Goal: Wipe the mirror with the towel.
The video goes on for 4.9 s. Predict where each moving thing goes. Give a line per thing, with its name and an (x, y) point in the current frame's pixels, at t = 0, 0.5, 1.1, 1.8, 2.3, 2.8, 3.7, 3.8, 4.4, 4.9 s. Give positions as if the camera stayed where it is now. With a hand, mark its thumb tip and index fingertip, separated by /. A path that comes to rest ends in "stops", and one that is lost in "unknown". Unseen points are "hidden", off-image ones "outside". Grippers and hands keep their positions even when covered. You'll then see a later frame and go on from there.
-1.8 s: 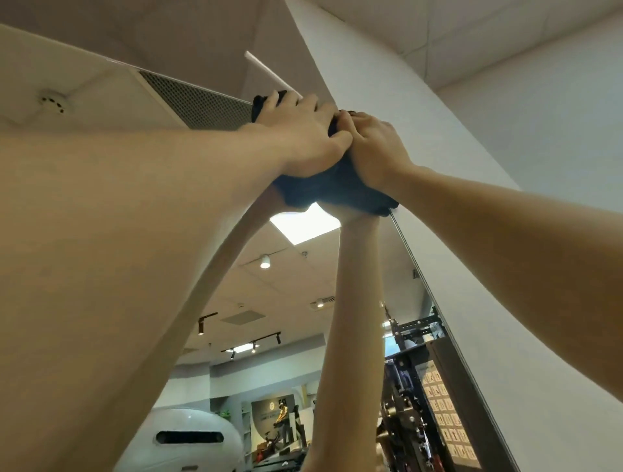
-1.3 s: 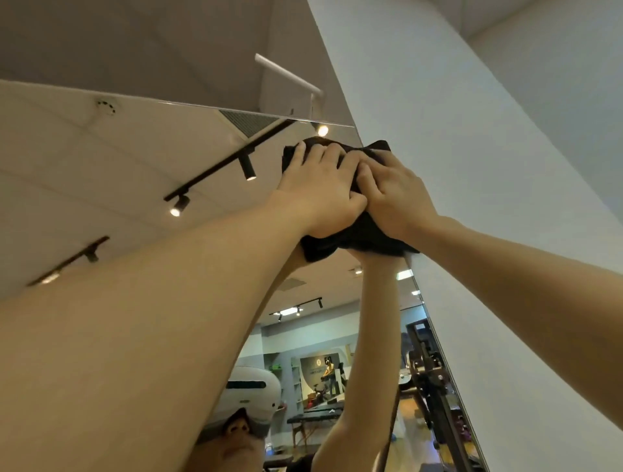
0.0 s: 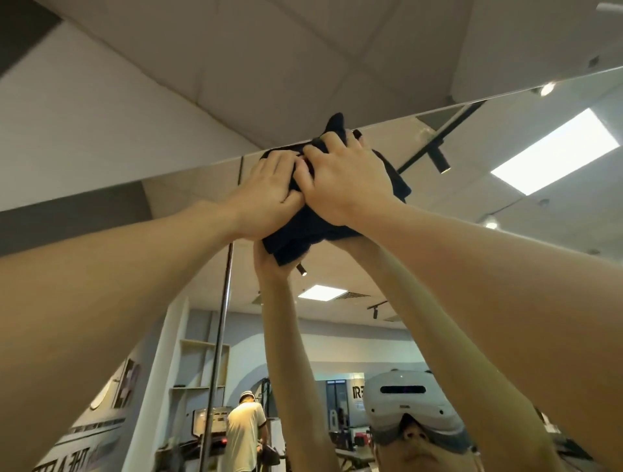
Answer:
folded dark navy towel: (326, 193) (275, 233) (363, 273) (346, 248) (596, 177) outside outside outside outside (446, 305)
left hand: (301, 191)/(304, 171) (250, 240)/(250, 213) (368, 266)/(352, 235) (344, 250)/(320, 215) outside/(577, 140) outside outside outside outside (405, 338)/(394, 269)
right hand: (301, 159)/(312, 164) (243, 218)/(260, 207) (363, 257)/(363, 227) (335, 222)/(324, 207) outside/(580, 133) outside outside outside outside (427, 301)/(416, 255)

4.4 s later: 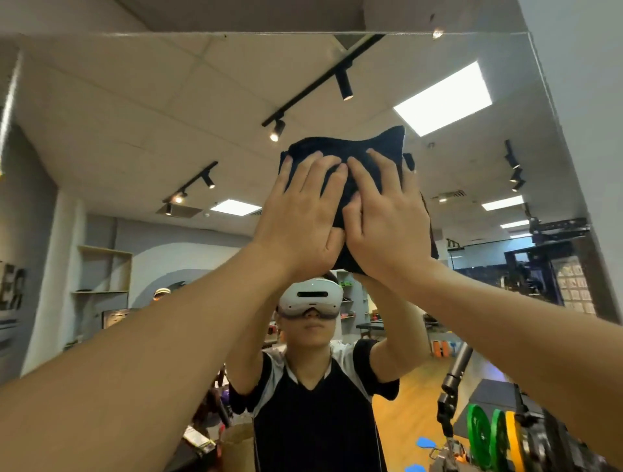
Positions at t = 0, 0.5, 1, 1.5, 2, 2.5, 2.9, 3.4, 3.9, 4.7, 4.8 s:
folded dark navy towel: (353, 202) (175, 213) (34, 252) (34, 323) (210, 319) (247, 187) (246, 239) (413, 253) (516, 218) (579, 333) (569, 338)
left hand: (335, 219)/(341, 169) (133, 235)/(147, 182) outside/(3, 220) (18, 370)/(25, 299) (212, 366)/(207, 296) (234, 203)/(233, 148) (241, 270)/(232, 213) (430, 286)/(410, 225) (546, 242)/(519, 190) (605, 362)/(573, 300) (590, 368)/(564, 303)
right hand: (357, 194)/(358, 160) (144, 208)/(166, 173) outside/(29, 210) (29, 336)/(47, 286) (225, 333)/(223, 284) (249, 173)/(253, 139) (254, 246)/(254, 206) (443, 253)/(427, 214) (552, 216)/(536, 179) (604, 344)/(592, 294) (594, 347)/(584, 296)

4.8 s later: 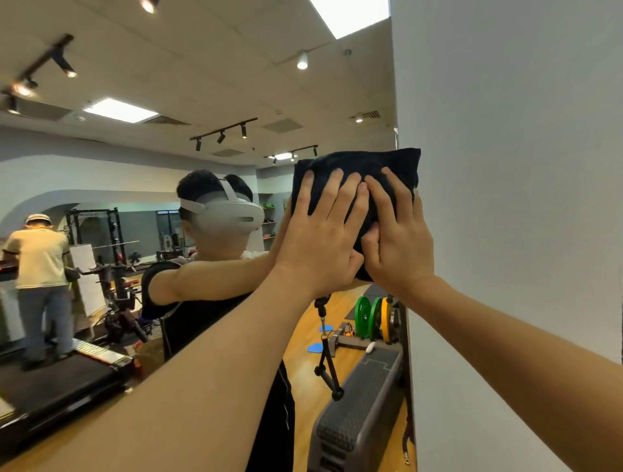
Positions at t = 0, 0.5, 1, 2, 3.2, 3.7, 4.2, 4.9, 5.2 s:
folded dark navy towel: (354, 214) (278, 219) (53, 225) outside outside (188, 318) (206, 140) (264, 218) (343, 190)
left hand: (359, 235)/(356, 185) (257, 254)/(266, 191) (24, 274)/(29, 192) outside outside (211, 360)/(200, 286) (210, 174)/(200, 101) (285, 252)/(270, 192) (359, 222)/(347, 167)
right hand: (370, 220)/(373, 179) (283, 229)/(288, 184) (45, 245)/(48, 177) outside outside (229, 320)/(215, 276) (235, 142)/(228, 91) (306, 210)/(291, 179) (383, 188)/(367, 155)

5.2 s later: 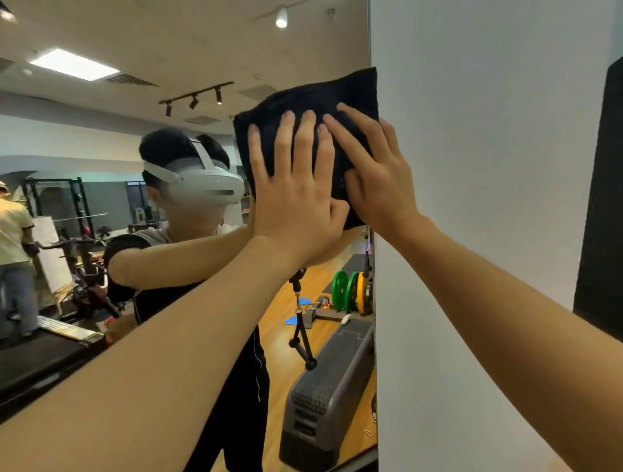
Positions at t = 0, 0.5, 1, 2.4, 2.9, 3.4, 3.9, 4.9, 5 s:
folded dark navy towel: (310, 156) (341, 277) (291, 321) outside outside outside outside (206, 380) (183, 342)
left hand: (326, 191)/(314, 129) (336, 312)/(342, 258) (274, 360)/(286, 305) outside outside outside outside (200, 431)/(197, 365) (175, 385)/(177, 327)
right hand: (354, 155)/(336, 116) (367, 293)/(360, 252) (295, 350)/(300, 294) outside outside outside outside (211, 403)/(210, 350) (185, 377)/(200, 314)

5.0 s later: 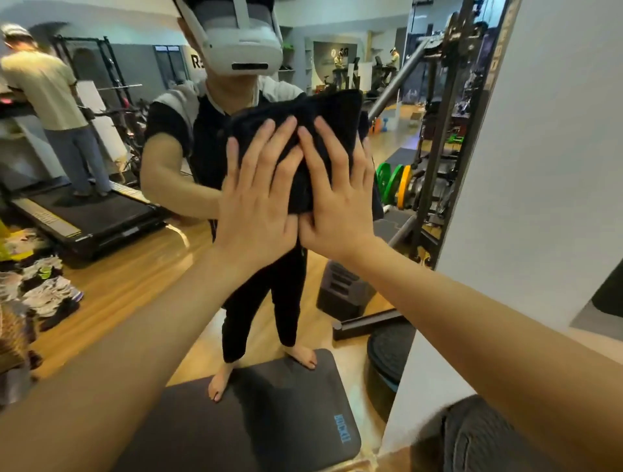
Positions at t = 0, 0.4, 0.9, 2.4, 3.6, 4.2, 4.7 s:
folded dark navy towel: (297, 158) (232, 171) (426, 148) (84, 323) outside (69, 365) (284, 296)
left hand: (291, 193)/(294, 140) (224, 200)/(211, 167) (416, 177)/(422, 147) (56, 359)/(51, 315) outside (81, 393)/(27, 369) (286, 321)/(273, 289)
right hand: (295, 191)/(311, 133) (227, 210)/(226, 156) (422, 172)/(433, 133) (61, 368)/(65, 308) outside (64, 388)/(36, 358) (288, 314)/(283, 280)

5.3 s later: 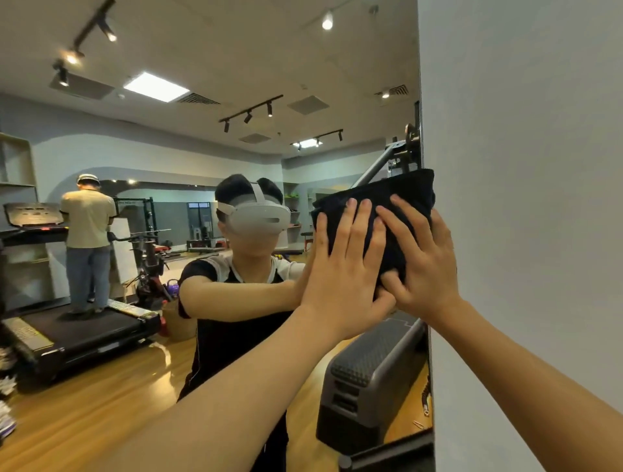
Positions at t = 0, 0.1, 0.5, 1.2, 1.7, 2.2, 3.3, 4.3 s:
folded dark navy towel: (378, 232) (384, 243) (355, 187) outside outside (132, 417) (228, 213) (373, 335)
left hand: (383, 281)/(372, 222) (387, 287)/(378, 231) (344, 201)/(346, 151) outside outside (139, 464)/(129, 399) (240, 266)/(225, 202) (361, 374)/(368, 317)
right hand: (386, 263)/(385, 211) (388, 272)/(390, 220) (349, 197)/(357, 145) outside outside (133, 446)/(132, 384) (248, 243)/(243, 192) (375, 374)/(380, 314)

